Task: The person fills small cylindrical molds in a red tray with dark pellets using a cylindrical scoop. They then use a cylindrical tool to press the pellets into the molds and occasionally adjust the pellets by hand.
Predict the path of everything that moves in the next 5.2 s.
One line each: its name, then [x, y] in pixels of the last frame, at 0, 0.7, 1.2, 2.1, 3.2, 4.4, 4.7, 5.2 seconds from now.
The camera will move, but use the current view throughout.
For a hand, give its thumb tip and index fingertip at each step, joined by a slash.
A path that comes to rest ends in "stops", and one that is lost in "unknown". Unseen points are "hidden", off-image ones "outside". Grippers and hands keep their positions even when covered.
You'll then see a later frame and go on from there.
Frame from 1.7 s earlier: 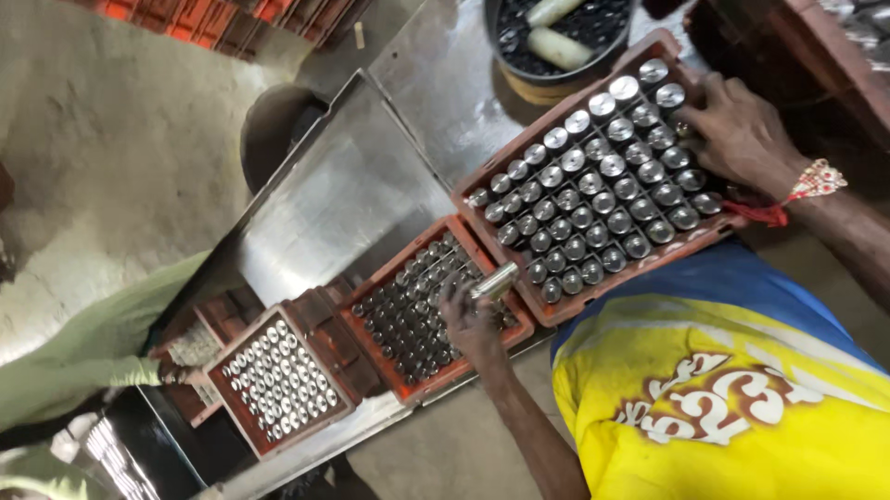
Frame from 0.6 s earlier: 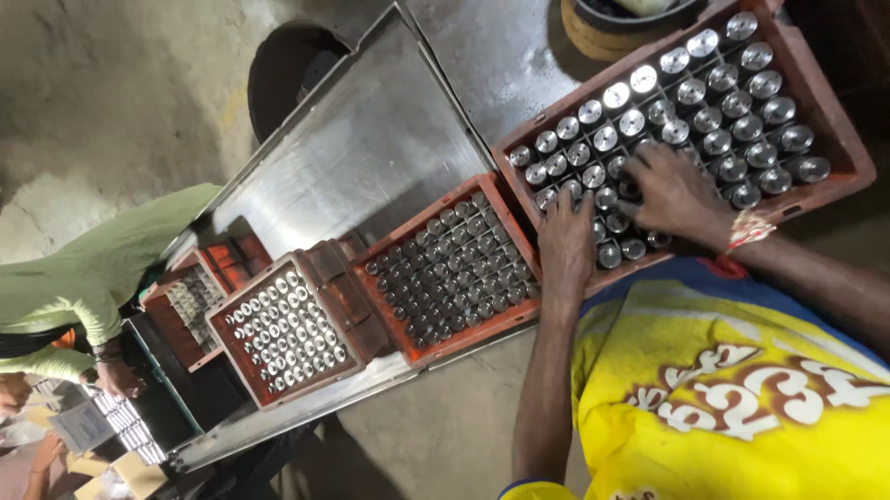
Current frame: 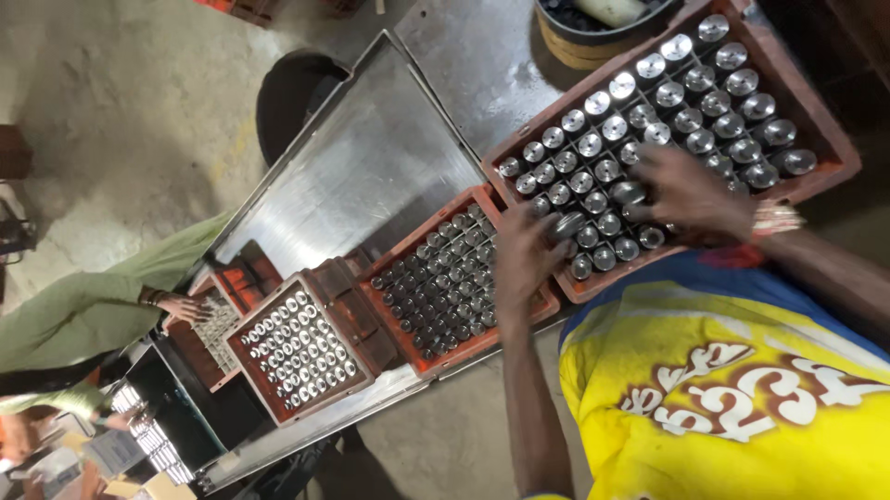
shiny metal cylinder: hidden hidden hidden hidden hidden [803, 110] [726, 147] hidden
left hand: [560, 246]/[552, 221] [578, 232]/[579, 201] [588, 199]/[590, 190] [602, 216]/[591, 194] [671, 178]/[667, 155] [682, 184]/[670, 149] [681, 187]/[679, 144] [670, 174]/[659, 161]
right hand: [635, 212]/[641, 176] [638, 188]/[645, 165] [644, 199]/[655, 164] [662, 188]/[650, 160] [708, 172]/[709, 140] [773, 123]/[784, 92] [723, 161]/[731, 132] [741, 147]/[758, 110]

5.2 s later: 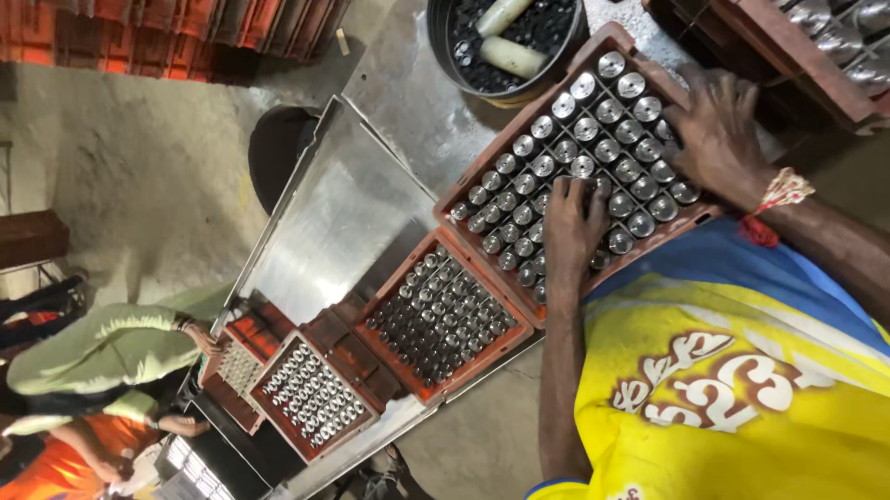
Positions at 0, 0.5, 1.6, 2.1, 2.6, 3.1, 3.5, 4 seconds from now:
left hand: [600, 196]/[589, 185] [537, 291]/[514, 274] [546, 287]/[526, 276] [543, 284]/[529, 274] [573, 257]/[564, 240] [567, 256]/[552, 238] [589, 246]/[583, 227] [575, 243]/[559, 220]
right hand: [668, 155]/[676, 120] [681, 157]/[698, 113] [575, 258]/[574, 230] [575, 269]/[545, 252] [598, 240]/[601, 216] [613, 248]/[597, 214] [632, 217]/[639, 183] [673, 189]/[666, 156]

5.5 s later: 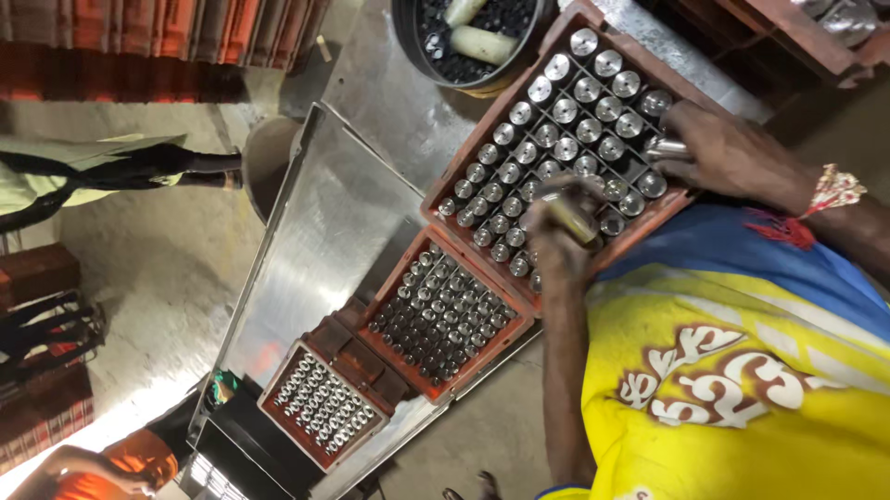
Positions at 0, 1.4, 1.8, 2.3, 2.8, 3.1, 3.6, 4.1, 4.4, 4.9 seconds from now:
shiny metal cylinder: hidden hidden hidden hidden [512, 302] [538, 301] hidden hidden hidden hidden
shiny metal cylinder: hidden hidden hidden hidden hidden hidden hidden [525, 289] [574, 267] hidden
shiny metal cylinder: hidden hidden hidden hidden hidden hidden hidden [650, 204] [604, 232] hidden
left hand: [559, 189]/[581, 175] [655, 170]/[634, 146] [542, 284]/[534, 274] [540, 277]/[535, 276] [538, 306]/[528, 290] [536, 312]/[524, 298] [593, 253]/[580, 241] [518, 278]/[529, 263] [583, 270]/[561, 255] [623, 225]/[616, 209]
right hand: [667, 160]/[671, 130] [690, 143]/[691, 111] [598, 229]/[592, 217] [574, 265]/[577, 246] [578, 268]/[569, 238] [577, 282]/[561, 259] [618, 240]/[625, 221] [629, 204]/[620, 191] [611, 255]/[598, 225] [661, 202]/[670, 182]

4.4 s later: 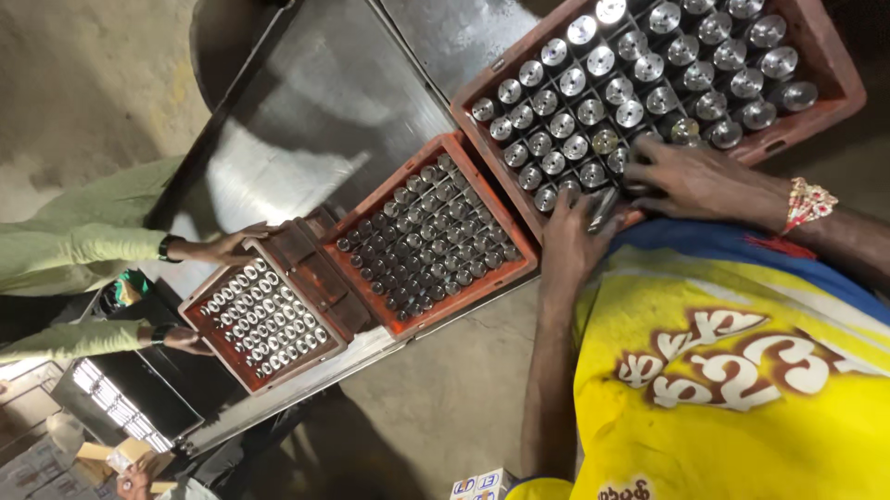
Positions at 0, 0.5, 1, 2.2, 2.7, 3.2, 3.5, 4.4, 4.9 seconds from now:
shiny metal cylinder: hidden hidden hidden [788, 117] [749, 124] hidden hidden hidden hidden
left hand: [612, 215]/[591, 194] [659, 178]/[656, 159] [591, 190]/[593, 170] [684, 154]/[676, 134] [729, 151]/[720, 126] [739, 130]/[736, 115] [703, 119]/[698, 116] [670, 113]/[667, 119] [625, 128]/[624, 129]
right hand: [638, 207]/[631, 173] [698, 164]/[714, 145] [776, 128]/[752, 101] [792, 140]/[791, 97] [747, 140]/[746, 114] [740, 132]/[749, 132] [772, 120]/[771, 100] outside outside

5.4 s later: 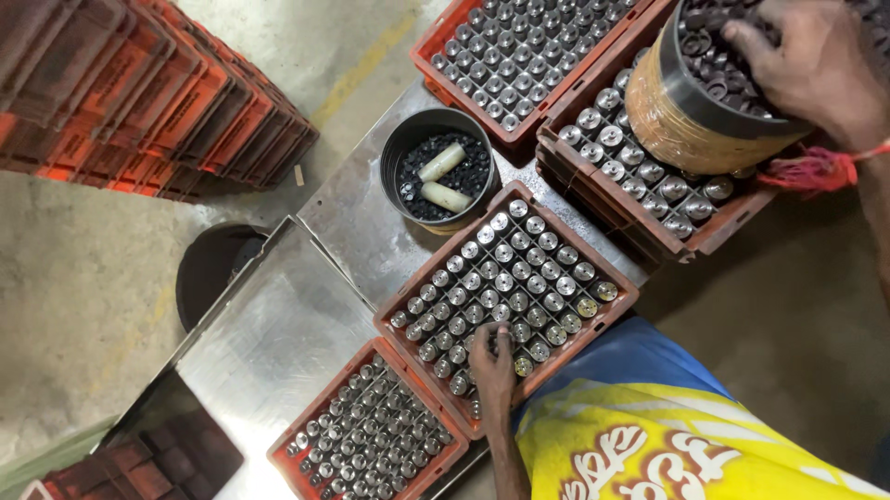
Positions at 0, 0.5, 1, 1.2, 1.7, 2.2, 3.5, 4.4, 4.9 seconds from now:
handful of small dark caps: [779, 49] [830, 8] [572, 236] [470, 351] [417, 402] [396, 408] [417, 398] [407, 389] [410, 386]
left hand: [502, 330]/[507, 328] [552, 248]/[561, 249] [528, 224]/[554, 191] [453, 326]/[470, 298] [397, 398]/[402, 375] [377, 402]/[382, 385] [394, 394]/[397, 377] [388, 390]/[389, 369] [392, 384]/[394, 365]
right hand: [751, 33]/[764, 35] outside [596, 174]/[568, 191] [457, 348]/[450, 345] [413, 400]/[409, 390] [413, 322]/[407, 315] [442, 434]/[428, 423] [428, 370]/[420, 358] [441, 313]/[442, 304]

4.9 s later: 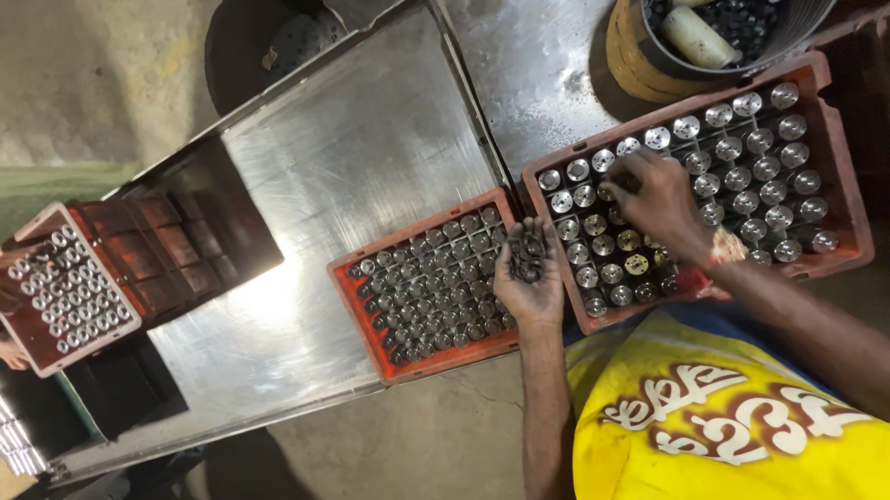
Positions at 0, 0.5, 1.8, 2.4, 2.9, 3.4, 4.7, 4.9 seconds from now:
handful of small dark caps: [527, 254] [527, 253] [538, 246] [550, 251] [545, 243] [548, 247] [558, 249] [561, 249]
left hand: [505, 245]/[517, 225] [502, 243]/[514, 224] [513, 239]/[526, 218] [526, 238]/[546, 221] [522, 234]/[535, 217] [524, 239]/[539, 217] [538, 235]/[554, 209] [544, 237]/[565, 213]
right hand: [601, 188]/[609, 177] [596, 197]/[603, 184] [606, 205]/[602, 187] [581, 294]/[577, 274] [652, 149]/[665, 142] [610, 203]/[610, 190] [600, 243]/[598, 228] [581, 271]/[575, 250]

